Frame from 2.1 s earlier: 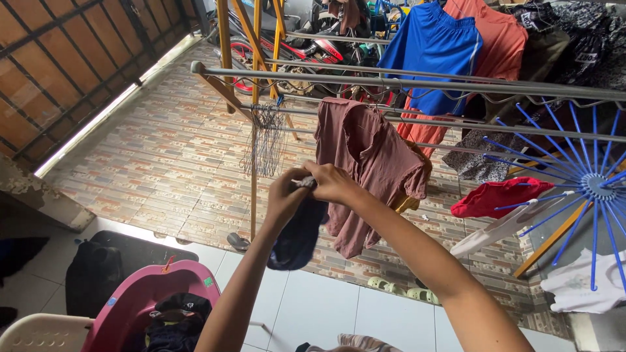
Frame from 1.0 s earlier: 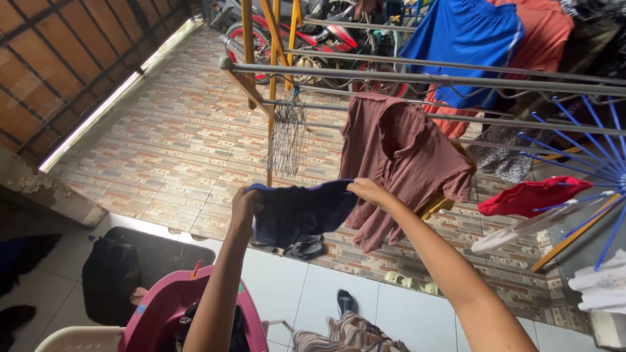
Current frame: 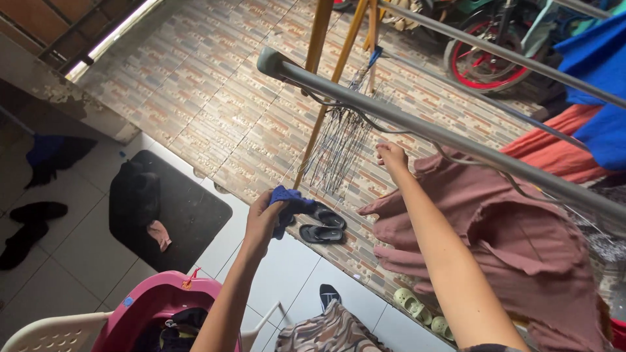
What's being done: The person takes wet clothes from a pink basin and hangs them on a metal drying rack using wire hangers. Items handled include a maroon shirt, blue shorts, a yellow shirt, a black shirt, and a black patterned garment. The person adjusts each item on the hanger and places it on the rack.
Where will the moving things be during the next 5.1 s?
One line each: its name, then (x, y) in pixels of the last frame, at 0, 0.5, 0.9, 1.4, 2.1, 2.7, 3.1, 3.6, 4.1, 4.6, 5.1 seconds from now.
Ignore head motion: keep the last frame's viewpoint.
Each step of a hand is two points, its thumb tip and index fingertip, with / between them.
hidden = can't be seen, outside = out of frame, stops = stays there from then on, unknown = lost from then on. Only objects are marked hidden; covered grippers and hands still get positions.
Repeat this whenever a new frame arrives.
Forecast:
navy blue shorts with white panels: (288, 208) (310, 215) (304, 216) (295, 267) outside outside outside outside outside outside outside
thin wire hanger: hidden (370, 131) (386, 154) (403, 220) outside outside outside outside outside outside outside
left hand: (287, 199)/(287, 199) (304, 199)/(304, 195) (302, 205)/(302, 202) (297, 237)/(296, 232) (379, 328)/(374, 312) (381, 326)/(383, 293) outside/(435, 351) outside/(391, 335) outside/(376, 312) outside outside
right hand: (378, 149)/(377, 146) (372, 138)/(370, 141) (386, 145)/(386, 148) (402, 209)/(409, 220) outside outside outside/(541, 350) outside outside outside outside

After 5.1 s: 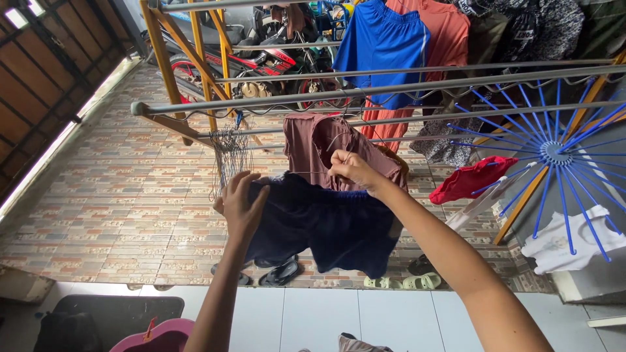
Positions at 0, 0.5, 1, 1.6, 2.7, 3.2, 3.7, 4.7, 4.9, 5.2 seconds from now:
navy blue shorts with white panels: (323, 223) (334, 229) (315, 219) (308, 220) (120, 256) (28, 256) (37, 212) outside outside outside
maroon shirt: (333, 152) (333, 152) (350, 172) (370, 175) (200, 222) (93, 220) (89, 193) (2, 158) outside outside
mustard yellow shirt: (387, 200) (387, 200) (387, 200) (403, 227) (255, 239) (156, 215) (133, 187) (62, 136) (52, 135) (49, 127)
thin wire hanger: (321, 173) (310, 186) (304, 178) (293, 188) (65, 189) outside outside outside outside outside
wire hanger of the yellow shirt: hidden hidden hidden hidden (126, 175) (19, 194) (32, 180) outside outside outside
left hand: (268, 187)/(261, 176) (314, 166)/(322, 158) (307, 168)/(304, 149) (289, 169)/(287, 155) (59, 155)/(81, 139) outside outside outside outside outside
right hand: (328, 173)/(335, 170) (311, 192)/(310, 187) (363, 139)/(372, 132) (369, 137)/(372, 139) (151, 193)/(151, 192) (44, 192)/(52, 202) (70, 178)/(83, 183) (15, 124)/(27, 125) (11, 118)/(20, 120) (11, 103)/(18, 103)

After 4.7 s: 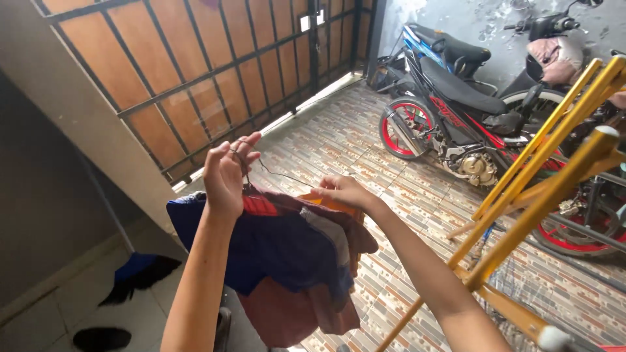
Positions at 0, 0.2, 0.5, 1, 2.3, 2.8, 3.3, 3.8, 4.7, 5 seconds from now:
navy blue shorts with white panels: (264, 244) (240, 199) (246, 168) (297, 135) (398, 52) (446, 43) (488, 33) (530, 35) outside outside
maroon shirt: (298, 279) (262, 229) (254, 188) (311, 151) (400, 59) (440, 50) (480, 38) (526, 38) (625, 73) outside
mustard yellow shirt: (333, 205) (303, 174) (298, 147) (346, 126) (426, 55) (474, 49) (515, 61) (550, 78) outside outside
thin wire hanger: (246, 186) (239, 155) (243, 130) (303, 102) (411, 40) (462, 30) (507, 24) (552, 29) outside outside
wire hanger of the yellow shirt: (284, 177) (278, 154) (281, 131) (330, 109) (431, 63) (482, 52) (528, 56) (573, 62) outside outside
left hand: (226, 142)/(248, 137) (225, 121)/(244, 118) (235, 103)/(251, 101) (303, 81)/(312, 77) (419, 23)/(429, 26) (471, 13)/(483, 16) (520, 7)/(532, 15) (568, 15)/(582, 23) outside outside
right hand: (315, 195)/(320, 195) (304, 170)/(308, 172) (308, 143)/(313, 145) (346, 122)/(351, 123) (441, 65)/(446, 67) (485, 59)/(488, 61) (525, 63)/(528, 66) (563, 67)/(565, 68) outside outside

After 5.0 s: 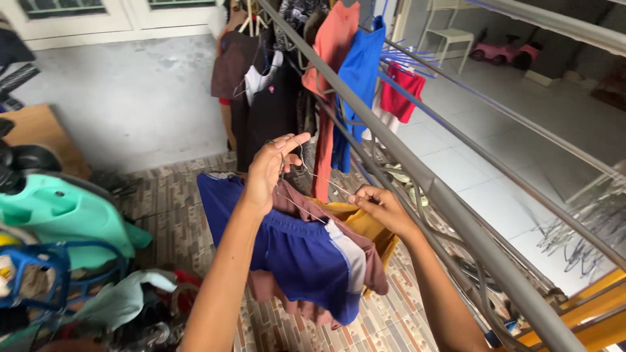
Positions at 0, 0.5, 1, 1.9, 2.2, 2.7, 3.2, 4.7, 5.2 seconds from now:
navy blue shorts with white panels: (289, 249) (281, 171) (283, 160) (283, 167) (278, 169) (268, 175) (256, 179) (237, 179) (238, 189)
maroon shirt: (323, 259) (305, 180) (304, 169) (305, 174) (303, 181) (288, 185) (271, 174) (253, 192) (257, 194)
mustard yellow shirt: (367, 230) (333, 157) (327, 135) (363, 75) (349, 110) (307, 96) (268, 88) (268, 129) (272, 133)
thin wire hanger: (289, 196) (276, 135) (283, 127) (283, 139) (281, 142) (268, 150) (258, 154) (234, 160) (237, 167)
wire hanger of the yellow shirt: (328, 182) hidden hidden hidden hidden (279, 75) (240, 69) hidden hidden
left hand: (281, 145)/(295, 135) (278, 103)/(293, 101) (283, 105)/(298, 103) (282, 115)/(297, 114) (281, 119)/(295, 118) (267, 124)/(282, 122) (256, 127)/(272, 127) (229, 133)/(245, 132) (234, 138)/(250, 139)
right hand: (350, 199)/(352, 204) (367, 156)/(371, 164) (377, 140)/(379, 147) (429, 57)/(429, 75) (405, 104)/(400, 110) (319, 130)/(320, 138) (259, 132)/(262, 140) (312, 129)/(318, 133) (310, 139)/(316, 146)

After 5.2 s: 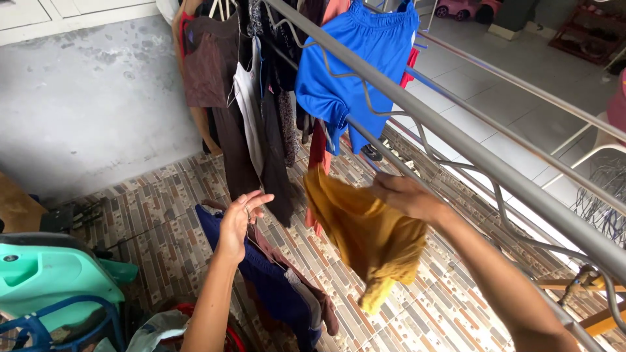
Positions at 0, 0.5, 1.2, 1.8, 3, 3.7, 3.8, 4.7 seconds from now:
navy blue shorts with white panels: (266, 282) (269, 284) (254, 274) (258, 265) (337, 221) (365, 225) (363, 216) (333, 170)
maroon shirt: (298, 284) (303, 285) (287, 269) (286, 274) (365, 226) (406, 228) (408, 228) (416, 212)
mustard yellow shirt: (370, 233) (301, 183) (284, 163) (324, 164) stops
thin wire hanger: (254, 242) (249, 252) (244, 244) (250, 238) (341, 184) (374, 205) (388, 212) (329, 118)
wire hanger of the yellow shirt: hidden hidden (286, 92) (343, 113) stops
wire hanger of the maroon shirt: hidden hidden hidden hidden hidden (386, 161) (389, 159) (427, 140)
bright blue sports shorts: (354, 68) (354, 68) (354, 68) (361, 82) (409, 100) stops
left hand: (241, 199)/(261, 189) (231, 217)/(252, 198) (224, 222)/(249, 207) (243, 222)/(264, 214) (323, 160)/(337, 142) (374, 180)/(382, 176) (403, 195)/(412, 198) (326, 65)/(321, 83)
right hand: (372, 189)/(377, 194) (297, 145)/(309, 143) (284, 119)/(291, 128) (330, 106)/(326, 104) (356, 211)/(353, 212) (429, 192)/(417, 182) (430, 188)/(421, 183) (457, 178)/(446, 176)

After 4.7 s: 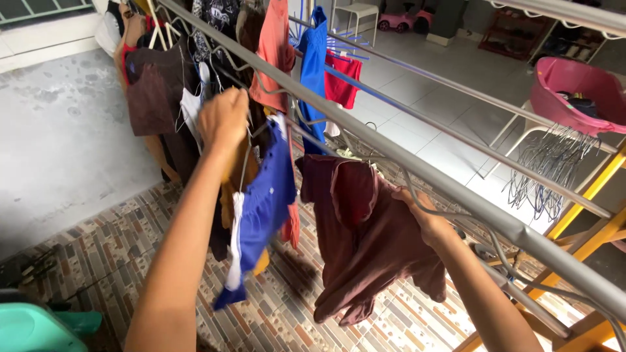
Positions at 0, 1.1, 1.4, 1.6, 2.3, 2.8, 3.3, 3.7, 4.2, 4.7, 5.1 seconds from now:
navy blue shorts with white panels: (259, 210) (275, 212) (283, 235) stops
maroon shirt: (367, 235) (366, 248) (358, 261) (358, 235) (407, 207) (437, 209) (429, 208) (433, 184) (522, 163) (474, 191) (423, 199)
thin wire hanger: (247, 152) (249, 131) (275, 166) stops
wire hanger of the maroon shirt: (367, 156) (366, 167) (381, 177) (414, 146) (534, 106) (538, 121) (499, 125) (500, 103) outside (530, 129) (440, 134)
left hand: (244, 91)/(245, 110) (265, 134)/(259, 127) (333, 264)/(315, 247) (343, 294)/(304, 260) (367, 241)/(364, 247) (390, 220)/(383, 209) (438, 244)/(423, 216) (434, 306)/(420, 279) (421, 164)/(423, 156) (413, 155)/(411, 157) (358, 172)/(358, 171)
right hand: (401, 194)/(393, 191) (400, 200)/(401, 198) (414, 209)/(412, 220) (447, 187)/(441, 192) (558, 167)/(538, 175) (517, 198)/(522, 185) (467, 205)/(477, 189) (478, 189)/(486, 170) outside (541, 208)/(559, 194) (461, 198)/(474, 184)

